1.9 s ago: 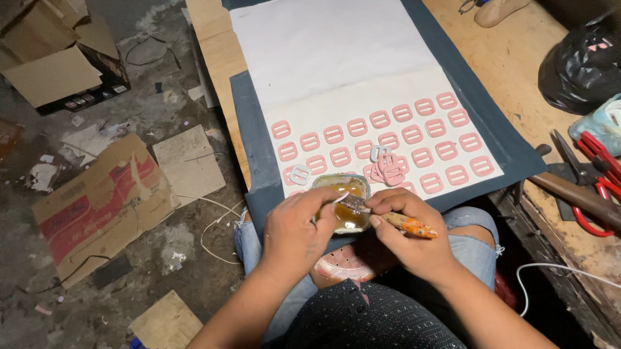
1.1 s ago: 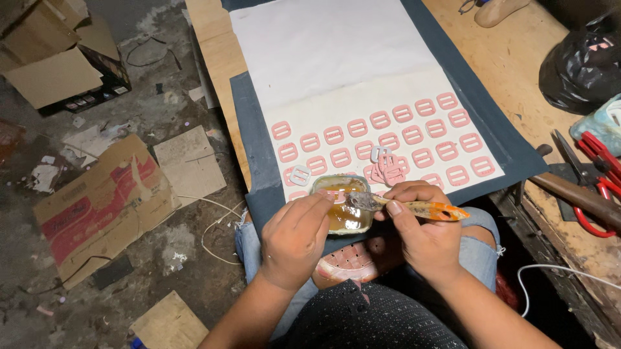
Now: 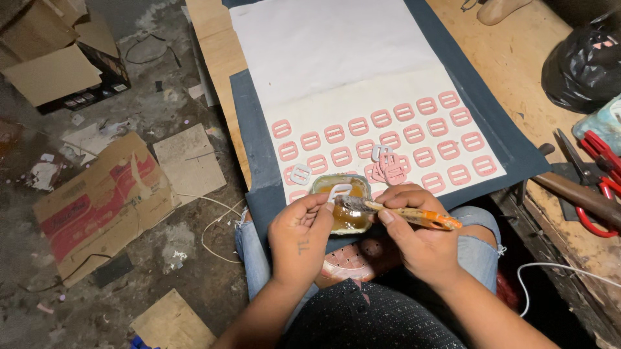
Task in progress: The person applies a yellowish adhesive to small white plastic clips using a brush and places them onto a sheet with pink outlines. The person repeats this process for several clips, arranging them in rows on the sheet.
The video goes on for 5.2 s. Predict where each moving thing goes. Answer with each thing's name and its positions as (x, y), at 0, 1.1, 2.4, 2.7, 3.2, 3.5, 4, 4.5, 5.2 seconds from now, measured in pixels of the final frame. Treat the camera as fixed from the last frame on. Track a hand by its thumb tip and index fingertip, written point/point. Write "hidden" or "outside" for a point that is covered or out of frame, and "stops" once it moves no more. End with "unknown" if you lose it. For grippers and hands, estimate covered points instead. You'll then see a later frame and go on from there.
orange-handled glue brush: (400, 212) (395, 216) (464, 189) (467, 193) (457, 191) (450, 191) (428, 201) (411, 226) (419, 192)
white slotted plastic clip: (340, 193) (334, 189) (291, 152) stops
white slotted plastic clip: (381, 153) (381, 153) (381, 153) (379, 160) (374, 162) (372, 158) (362, 183) (355, 181) (371, 229)
left hand: (329, 206)/(330, 195) (327, 204)/(326, 191) (370, 162)/(376, 148) (364, 177)/(376, 151) (366, 158)/(371, 147) (355, 167)/(357, 157) (357, 194)/(360, 182) (341, 184)/(342, 178) (332, 181)/(330, 167)
right hand: (388, 216)/(392, 206) (377, 217)/(385, 206) (462, 185)/(463, 175) (464, 190)/(465, 180) (450, 189)/(454, 181) (442, 193)/(450, 181) (416, 205)/(423, 192) (399, 234)/(402, 222) (407, 197)/(415, 184)

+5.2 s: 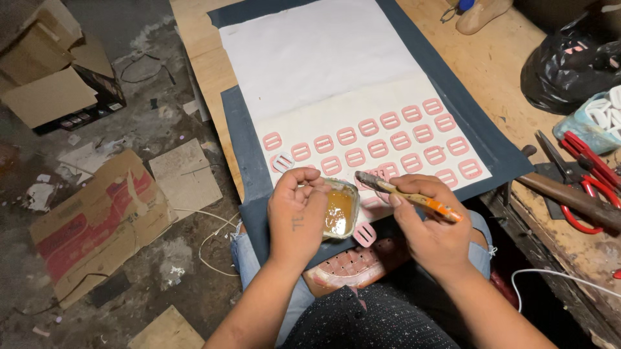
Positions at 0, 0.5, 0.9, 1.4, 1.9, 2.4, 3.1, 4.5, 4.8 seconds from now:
orange-handled glue brush: (408, 197) (407, 230) (378, 248) (424, 226) (454, 234) (427, 238) (405, 198) (414, 221) (403, 230)
white slotted plastic clip: (365, 235) (365, 235) (358, 235) (380, 226) (357, 223) (347, 211) (313, 157) stops
left hand: (323, 189)/(321, 176) (359, 268)/(361, 258) (358, 266)/(360, 252) (358, 236)/(358, 218) (344, 230)/(346, 218) (337, 220)/(337, 208) (302, 148)/(309, 145) (346, 212)/(349, 196) (347, 211)/(348, 194)
right hand: (396, 202)/(403, 189) (403, 241)/(393, 228) (372, 251)/(370, 234) (401, 234)/(400, 235) (462, 229)/(439, 209) (423, 237)/(413, 233) (392, 204)/(401, 188) (410, 222)/(404, 214) (395, 238)/(395, 224)

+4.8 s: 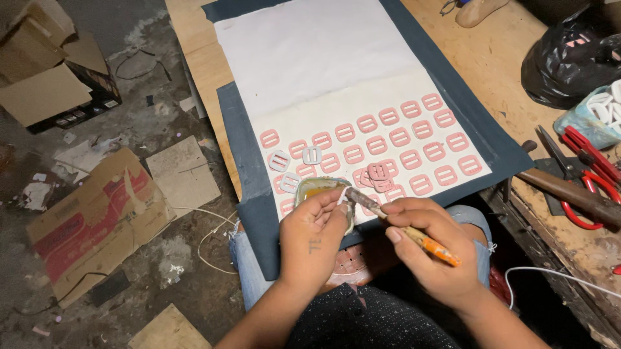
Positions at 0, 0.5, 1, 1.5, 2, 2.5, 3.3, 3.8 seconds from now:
orange-handled glue brush: (403, 228) (398, 242) (410, 240) (417, 204) (423, 178) (425, 222) (442, 169) (392, 186)
white slotted plastic clip: (343, 197) (343, 192) (350, 195) (366, 211) (377, 181) (352, 200) (404, 165) hidden
left hand: (346, 209)/(347, 192) (333, 204)/(339, 190) (336, 202)/(339, 186) (351, 215)/(357, 201) (347, 210)/(348, 190) (345, 205)/(349, 190) (347, 219)/(349, 194) (344, 218)/(349, 197)
right hand: (394, 236)/(394, 222) (394, 253)/(387, 240) (402, 244)/(402, 233) (387, 211)/(382, 201) (396, 178)/(391, 176) (404, 241)/(406, 205) (415, 172)/(420, 165) (383, 192)/(385, 172)

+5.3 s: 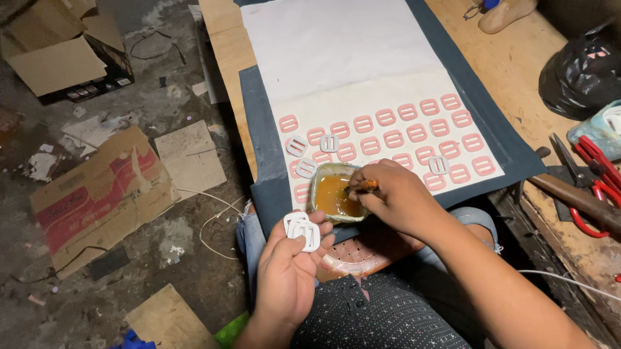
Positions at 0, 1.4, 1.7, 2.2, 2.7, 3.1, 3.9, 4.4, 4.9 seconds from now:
orange-handled glue brush: (360, 187) (394, 237) (387, 254) (389, 259) (411, 240) (408, 232) (456, 171) (414, 226) (392, 258)
white slotted plastic clip: (307, 236) (335, 215) (335, 213) (333, 214) (347, 227) (357, 231) (414, 178) stops
white slotted plastic clip: (297, 225) (331, 204) (325, 206) (321, 205) (337, 215) (336, 215) (334, 209) stops
left hand: (298, 236)/(306, 212) (340, 233)/(346, 197) (330, 220)/(339, 196) (321, 223)/(330, 200) (341, 233)/(354, 214) (348, 231)/(353, 209) (332, 231)/(343, 211) (336, 228)/(345, 209) (325, 228)/(341, 206)
right hand: (356, 197)/(354, 186) (380, 244)/(380, 230) (378, 262)/(372, 250) (373, 266)/(375, 252) (395, 242)/(400, 227) (381, 239)/(376, 226) (444, 175)/(442, 165) (397, 229)/(395, 217) (374, 264)/(375, 245)

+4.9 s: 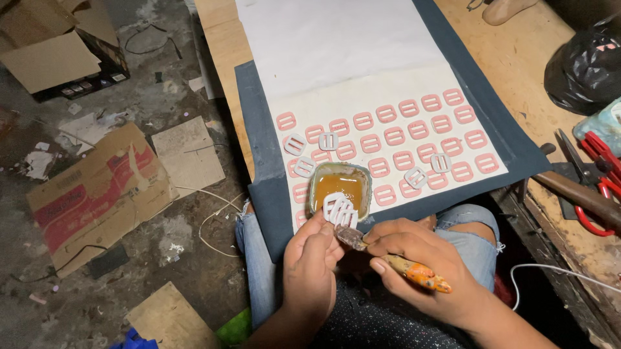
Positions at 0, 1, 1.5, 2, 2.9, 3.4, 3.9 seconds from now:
orange-handled glue brush: (393, 260) (426, 233) (425, 159) (422, 170) (422, 209) (391, 236) (392, 246)
white slotted plastic clip: (346, 217) (350, 227) (392, 169) stops
white slotted plastic clip: (340, 210) (340, 216) (338, 219) (319, 209) (335, 209) stops
white slotted plastic clip: (334, 205) (333, 209) (327, 207) (311, 206) (328, 207) (334, 208) (328, 207)
left hand: (325, 228)/(340, 206) (334, 230)/(346, 210) (324, 224)/(337, 206) (308, 221)/(313, 211) (331, 220)/(328, 211) (333, 227)/(331, 213) (325, 220)/(324, 211)
right hand: (374, 266)/(376, 247) (405, 231)/(401, 228) (406, 169)/(406, 165) (404, 178)/(399, 169) (407, 215)/(404, 201) (377, 245)/(380, 227) (380, 252)/(382, 237)

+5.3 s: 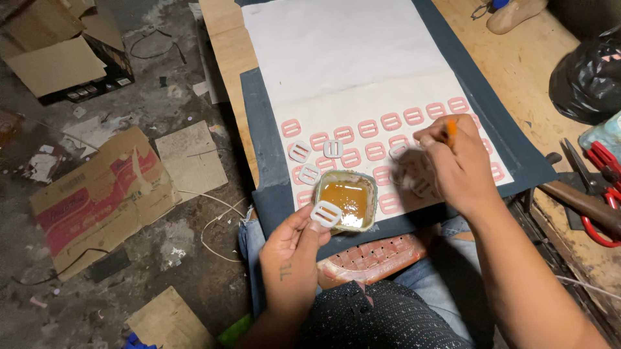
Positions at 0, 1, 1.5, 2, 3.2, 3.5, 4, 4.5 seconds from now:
orange-handled glue brush: (451, 136) (381, 250) (397, 242) (400, 259) (503, 168) (435, 197) (371, 201) (569, 96)
small square glue tub: (345, 200) (345, 200) (345, 200) (345, 200) (345, 200) (345, 200) (352, 205) (528, 99)
white slotted plastic clip: (325, 214) (331, 213) (327, 215) (327, 213) (320, 221) (295, 214) (300, 220) (299, 224)
left hand: (315, 223)/(314, 206) (320, 227)/(321, 212) (316, 222)/(317, 210) (315, 222)/(315, 210) (305, 228)/(303, 214) (283, 223)/(285, 208) (286, 226)/(290, 212) (286, 230)/(290, 215)
right hand: (427, 141)/(422, 137) (376, 260)/(370, 247) (392, 254)/(385, 238) (390, 266)/(392, 251) (500, 163)/(497, 158) (417, 203)/(408, 197) (355, 242)/(363, 173) (514, 108)/(571, 88)

